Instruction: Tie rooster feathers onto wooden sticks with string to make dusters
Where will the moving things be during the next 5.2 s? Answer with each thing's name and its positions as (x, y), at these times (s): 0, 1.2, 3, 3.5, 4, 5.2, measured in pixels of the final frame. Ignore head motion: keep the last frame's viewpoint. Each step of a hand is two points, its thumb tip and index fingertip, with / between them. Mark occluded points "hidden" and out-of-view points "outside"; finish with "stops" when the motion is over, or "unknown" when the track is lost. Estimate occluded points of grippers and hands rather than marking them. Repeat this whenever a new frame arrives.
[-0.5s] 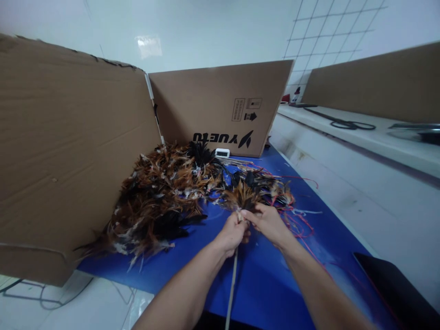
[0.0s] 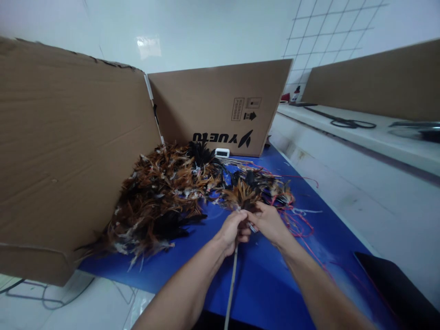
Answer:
brown feather tuft: hidden hidden (159, 241) (188, 208) (247, 198) hidden
left hand: (250, 214)/(251, 218) (247, 209)/(244, 216) (244, 214)/(235, 217) unknown
right hand: (241, 212)/(245, 211) (244, 206)/(251, 215) (167, 248)/(169, 248) (193, 221)/(197, 220) (236, 204)/(240, 206) (239, 209)/(246, 194)

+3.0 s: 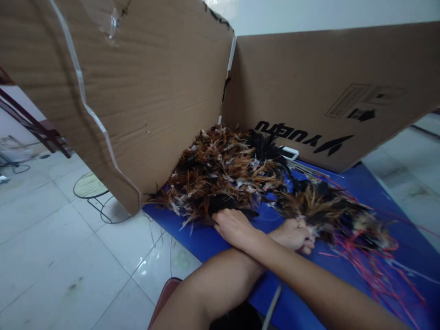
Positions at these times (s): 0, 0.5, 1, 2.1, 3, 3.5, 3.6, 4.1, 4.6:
feather duster on wooden stick: (306, 225) (305, 225) (304, 224) (309, 225) (317, 229) (318, 232) (329, 236) (337, 241) (340, 241)
brown feather tuft: (210, 216) (262, 200) (351, 220) hidden hidden hidden hidden hidden hidden
right hand: (218, 227)/(218, 227) (268, 216)/(270, 217) (330, 220)/(328, 223) (324, 226)/(339, 212) (308, 216)/(302, 223) (313, 217)/(294, 218) (323, 219)/(302, 218) (335, 223)/(307, 218) (337, 225)/(317, 231)

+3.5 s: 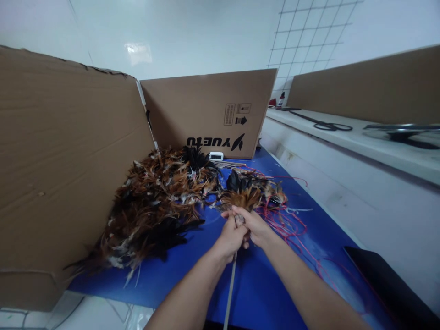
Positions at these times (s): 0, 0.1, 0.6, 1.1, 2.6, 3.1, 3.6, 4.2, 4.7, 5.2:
feather duster on wooden stick: (239, 218) (243, 218) (247, 220) (245, 220) hidden (227, 214) (228, 217) (233, 218) (237, 218) (237, 218)
small feather tuft: hidden hidden hidden hidden hidden (132, 257) (197, 200) (245, 206) (242, 208) hidden
left hand: (252, 226)/(247, 218) (251, 222)/(250, 221) (242, 212)/(254, 222) (253, 224)/(247, 233) unknown
right hand: (232, 207)/(224, 214) (236, 207)/(226, 212) (240, 207)/(228, 211) (240, 209)/(234, 219) (159, 252)/(154, 255) (132, 262)/(137, 261) (192, 204)/(198, 199) (244, 209)/(242, 215) (245, 210)/(243, 218) (244, 211)/(241, 218)

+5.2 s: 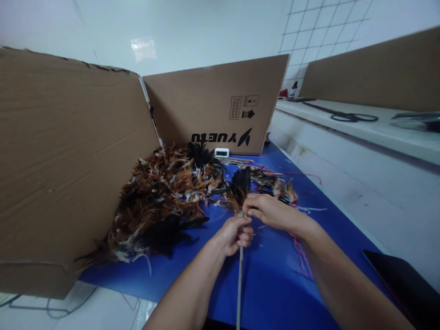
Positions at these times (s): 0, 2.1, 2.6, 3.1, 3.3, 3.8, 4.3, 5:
feather duster on wooden stick: (242, 217) hidden hidden hidden (236, 215) (243, 219) (247, 225) (247, 224)
brown and black feather tuft: hidden (111, 252) (128, 217) (194, 181) (254, 179) (256, 198) (250, 201) (248, 201)
right hand: (250, 210)/(247, 217) (121, 256)/(125, 256) (128, 232)/(134, 228) (186, 197)/(196, 202) (232, 189)/(234, 191) (242, 209)/(252, 220) (244, 211)/(253, 220) (245, 216)/(249, 221)

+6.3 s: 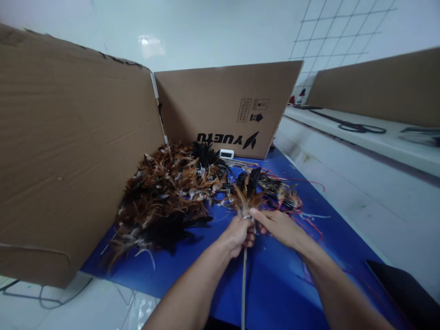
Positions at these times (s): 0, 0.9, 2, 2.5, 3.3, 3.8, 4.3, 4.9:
feather duster on wooden stick: (245, 217) (249, 220) (253, 221) (254, 224) (255, 220) (251, 217) (245, 217) (245, 215)
left hand: (258, 222)/(254, 225) (263, 227)/(259, 223) (270, 224)/(261, 228) (274, 234)/(264, 235) (270, 225)/(255, 233) (267, 221)/(251, 228) (261, 219)/(250, 224) (261, 217)/(247, 223)
right hand: (252, 212)/(257, 229) (238, 206)/(235, 215) (248, 205)/(240, 216) (248, 208)/(238, 220) (273, 209)/(264, 207) (326, 224)/(326, 226) (316, 244)/(317, 247) (331, 218)/(322, 217)

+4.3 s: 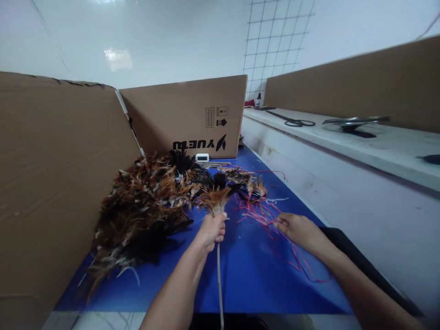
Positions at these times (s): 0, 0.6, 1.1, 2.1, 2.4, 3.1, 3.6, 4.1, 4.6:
red string: (296, 252) (296, 252) (296, 252) (296, 252) (296, 252) (296, 252) (306, 239) (298, 241) (285, 250)
right hand: (277, 224)/(278, 227) (287, 199)/(281, 200) (286, 197)/(287, 200) (286, 199)/(287, 200) (299, 209)/(296, 209) (314, 243)/(301, 235) (309, 231)/(310, 234) (300, 235)/(302, 239) (282, 212)/(287, 215)

